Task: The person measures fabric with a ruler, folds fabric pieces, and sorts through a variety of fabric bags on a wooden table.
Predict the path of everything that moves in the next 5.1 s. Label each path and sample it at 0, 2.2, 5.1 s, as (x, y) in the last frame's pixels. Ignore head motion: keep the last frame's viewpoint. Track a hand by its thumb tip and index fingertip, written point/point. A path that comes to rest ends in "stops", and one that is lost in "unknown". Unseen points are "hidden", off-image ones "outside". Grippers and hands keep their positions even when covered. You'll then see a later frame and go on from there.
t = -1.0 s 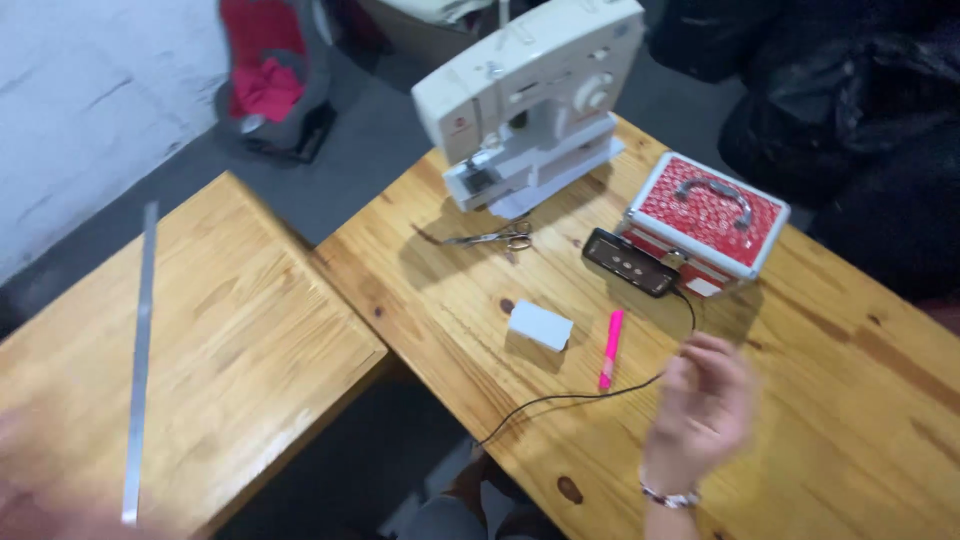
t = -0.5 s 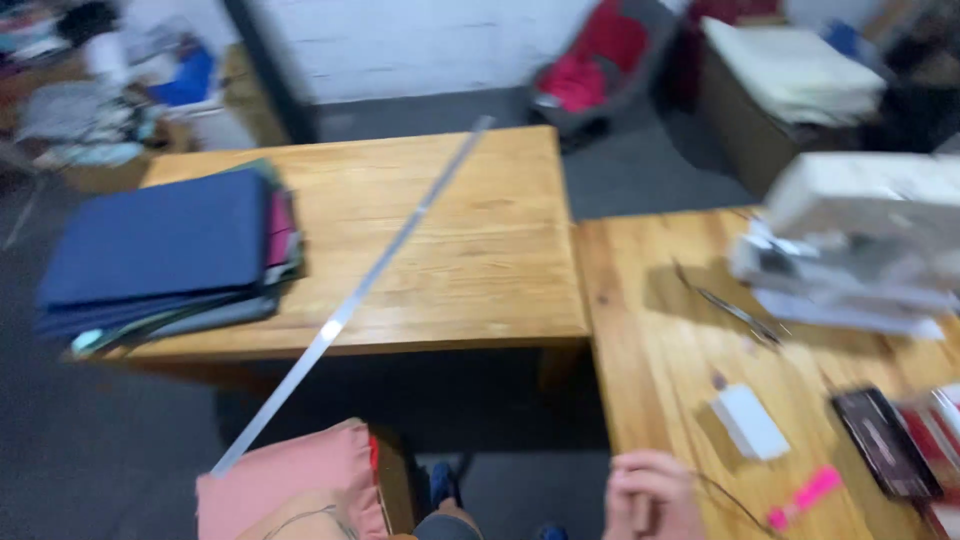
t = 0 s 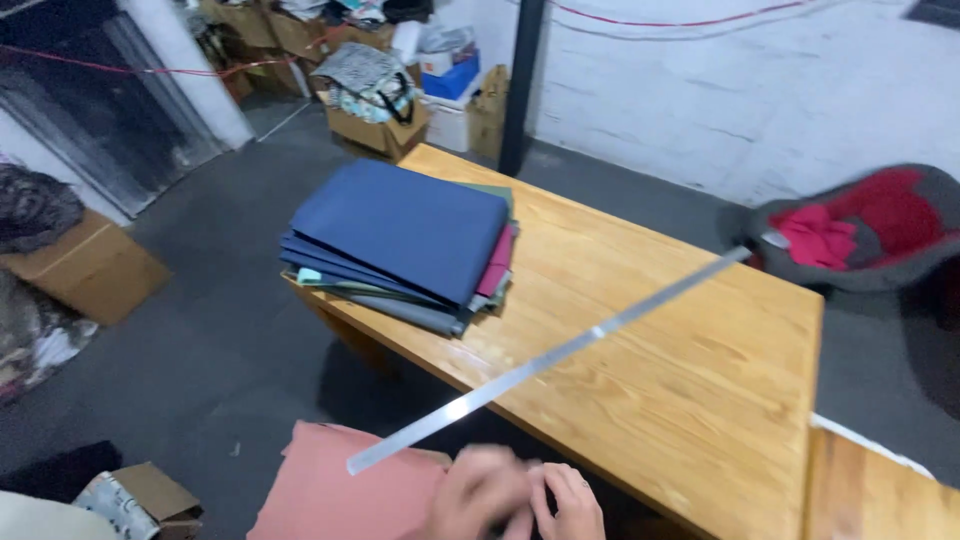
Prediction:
long metal ruler: (558, 354) (460, 244) (587, 240)
folded navy fabric: (399, 228) (399, 228) outside
left hand: (524, 491)/(535, 477) (414, 187)/(411, 193) unknown

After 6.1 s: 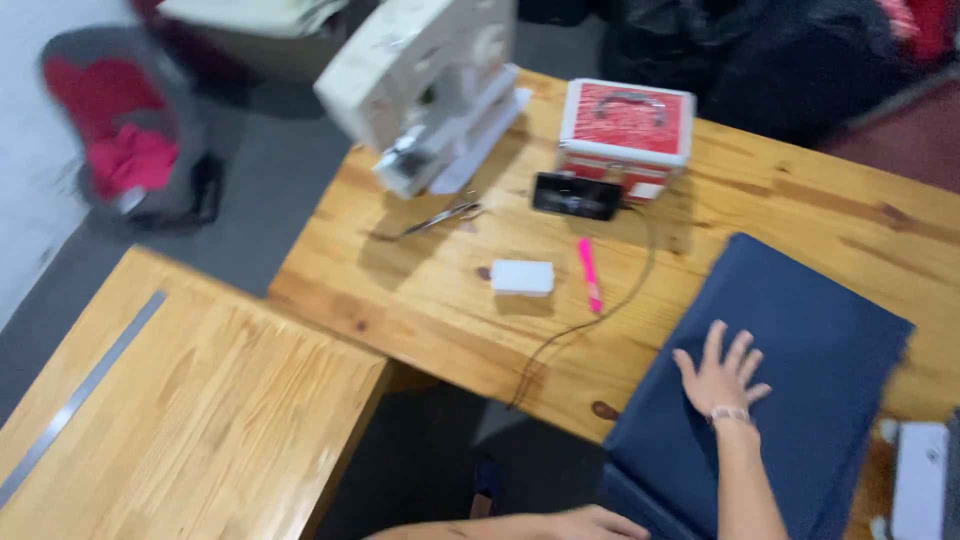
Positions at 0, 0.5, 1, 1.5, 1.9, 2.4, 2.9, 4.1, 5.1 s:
folded navy fabric: (765, 405) (784, 351) stops
black smartphone: (578, 197) (578, 197) (578, 197) (578, 197) (578, 197) (561, 212) (511, 235) (486, 235) (491, 227)
small white box: (522, 278) (522, 278) (522, 278) (522, 278) (522, 278) (522, 278) (522, 278) (522, 278) (647, 243)
metal scissors: (444, 216) (444, 216) (444, 216) (444, 216) (444, 216) (455, 216) (497, 225) (486, 211) (486, 211)
left hand: (618, 534)/(625, 530) outside/(254, 529) (331, 535)/(346, 526) (383, 422)/(389, 414) (437, 279)/(439, 268) (468, 227)/(464, 203) (489, 224)/(495, 221) (395, 349)/(400, 338) (514, 275)/(520, 246)
right hand: (681, 353)/(723, 326) (518, 392)/(516, 382) (515, 395)/(508, 393) (558, 329)/(554, 319) (621, 262)/(637, 228) (590, 255)/(601, 208) (550, 266)/(542, 221) (537, 233)/(549, 205) (636, 237)/(653, 213)

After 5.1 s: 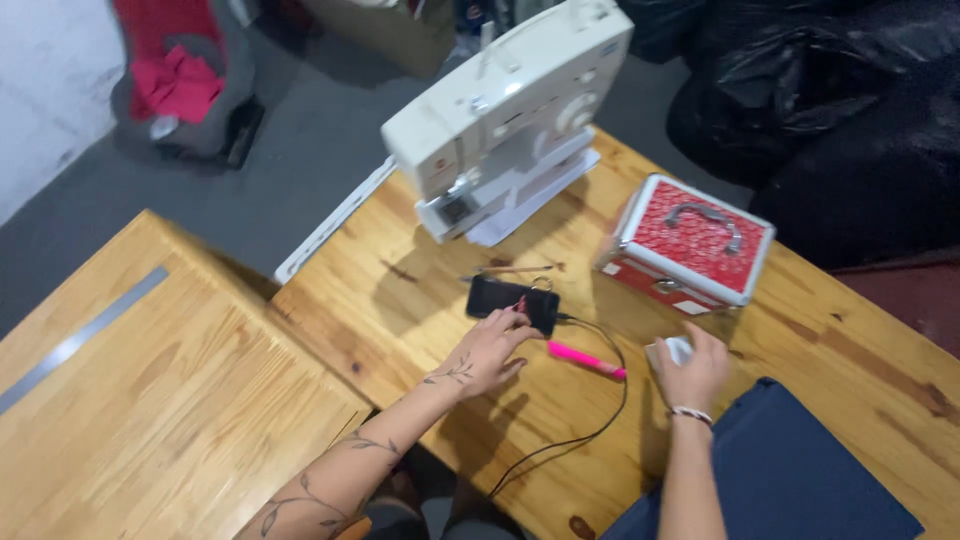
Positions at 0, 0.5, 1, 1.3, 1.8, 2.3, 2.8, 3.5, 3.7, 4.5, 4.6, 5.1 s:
black smartphone: (513, 306) (532, 302) (532, 302) (532, 302) (532, 302) (514, 316) (528, 327) (542, 335) (538, 337) (527, 357) stops
small white box: (669, 354) (666, 362) (678, 363) (672, 362) (676, 366) (633, 327) (616, 306) (616, 306) (616, 306) (616, 306) (616, 306) (585, 307)
light blue strip: hidden hidden (704, 269) (704, 269) (704, 269) (704, 269) (704, 269) (704, 269) (709, 261) (576, 314) stops
left hand: (523, 365)/(538, 337) (645, 242)/(691, 216) (670, 179)/(708, 158) (653, 223)/(686, 205) (591, 283)/(607, 244) (496, 340)/(506, 290) (510, 333)/(517, 302) (521, 348)/(532, 310) (515, 356)/(527, 313) (515, 372)/(515, 336) stops
right hand: (659, 343)/(684, 325) (677, 277)/(668, 281) (662, 382)/(708, 352) (665, 386)/(691, 366) (668, 392)/(696, 369) (633, 357)/(661, 325) (632, 314)/(655, 296) (722, 257)/(708, 237) (719, 268)/(706, 262) (575, 323)/(578, 321) (591, 319)/(599, 310) (589, 329)/(592, 292)

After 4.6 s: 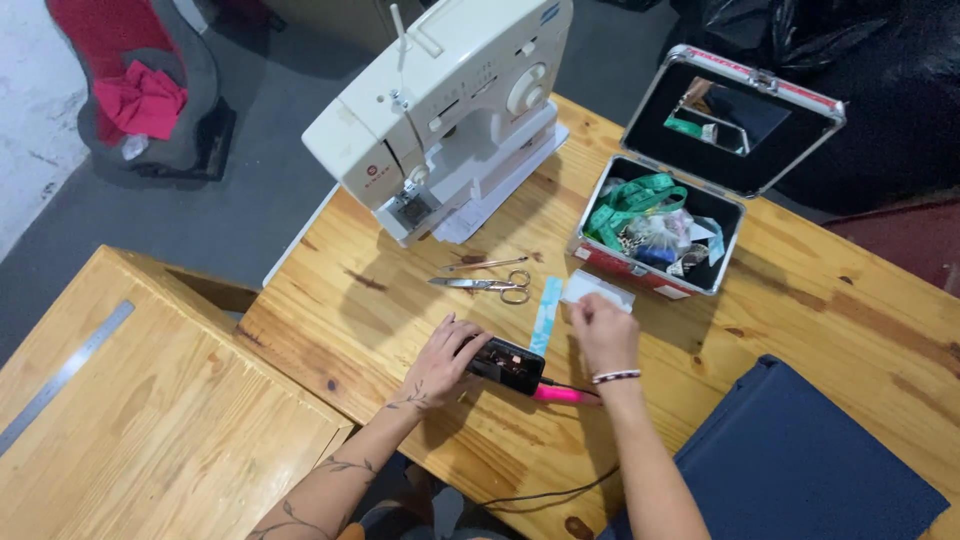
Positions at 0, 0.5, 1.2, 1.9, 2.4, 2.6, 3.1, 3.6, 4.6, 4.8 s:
black smartphone: (501, 363) (501, 360) (509, 350) (573, 304) (566, 298) stops
small white box: (598, 293) (565, 298) (540, 272) (569, 265) stops
left hand: (493, 375)/(491, 335) (491, 377)/(489, 333) (495, 365)/(499, 322) (553, 311)/(564, 280) (544, 309)/(562, 278) (543, 310)/(560, 276) (534, 314)/(550, 268) (513, 309)/(528, 258) (520, 304)/(532, 258) (515, 306)/(522, 256)
right hand: (574, 309)/(582, 299) (573, 319)/(573, 280) (550, 294)/(555, 257) (619, 316)/(617, 297) (610, 326)/(607, 316) (612, 325)/(607, 311) (570, 332)/(600, 279) (568, 320)/(602, 269) (618, 327)/(613, 314) (611, 332)/(608, 315)

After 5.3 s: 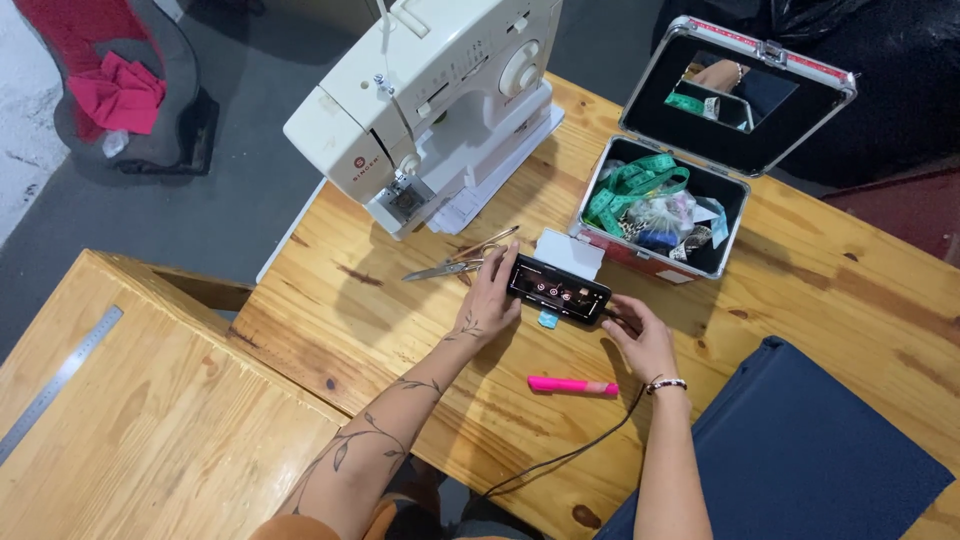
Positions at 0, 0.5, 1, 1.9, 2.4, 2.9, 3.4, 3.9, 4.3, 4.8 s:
small white box: (569, 253) (569, 253) (580, 254) (582, 270) (580, 255) (575, 255) (575, 255) (575, 255) hidden hidden
left hand: (516, 303)/(516, 243) (515, 304)/(520, 246) (606, 281)/(546, 211) (562, 266)/(603, 290) (524, 258)/(566, 244) (516, 307)/(539, 238) (500, 342)/(504, 275) (394, 457)/(370, 402) outside outside
right hand: (604, 326)/(614, 295) (592, 336)/(608, 294) (581, 337)/(603, 297) (596, 329)/(616, 310) (589, 322)/(614, 279) (584, 329)/(615, 276) (588, 341)/(623, 289) (417, 402)/(416, 404) (249, 488)/(244, 487) outside

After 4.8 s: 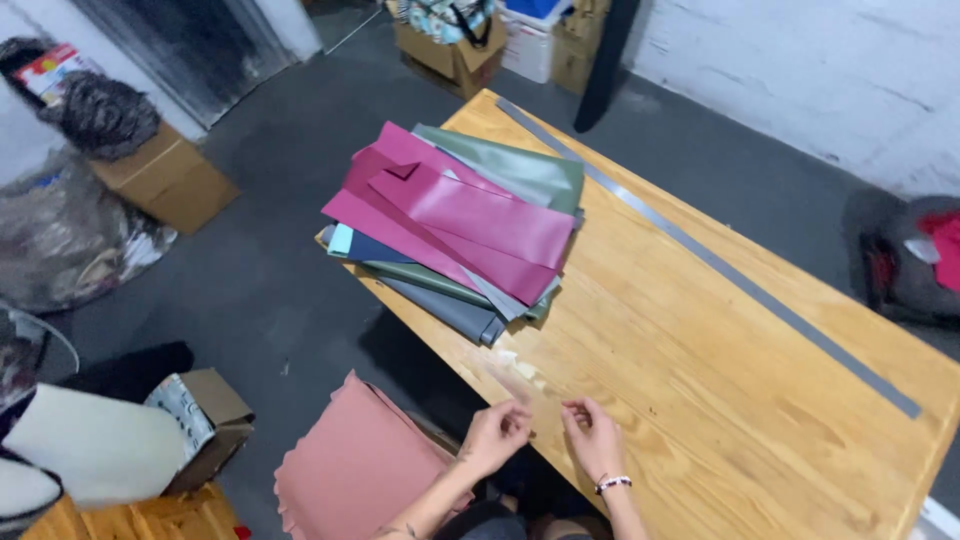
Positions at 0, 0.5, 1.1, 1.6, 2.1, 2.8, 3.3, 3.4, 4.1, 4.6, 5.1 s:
stack of magenta, green and grey fabrics: (462, 225) (462, 225) (462, 225) (462, 225) (453, 217) (436, 200) (439, 205) (435, 203) (445, 215) (434, 212) (405, 250)
left hand: (524, 428)/(530, 419) (516, 453)/(522, 441) (504, 384)/(442, 342) (507, 387)/(444, 344) (477, 370)/(454, 346) (456, 273)/(456, 285) (459, 265)/(467, 283) (458, 264)/(468, 281) (386, 267)/(371, 296) (400, 270)/(367, 294) (366, 311)/(368, 325)
right hand: (565, 411)/(563, 407) (541, 305)/(543, 307) (553, 298)/(548, 300) (548, 296)/(541, 300) (518, 274)/(531, 277) (510, 245)/(531, 265) (497, 251)/(531, 259) (498, 248)/(530, 261) (510, 282)/(550, 310) (489, 271)/(526, 298) (424, 357)/(427, 379)

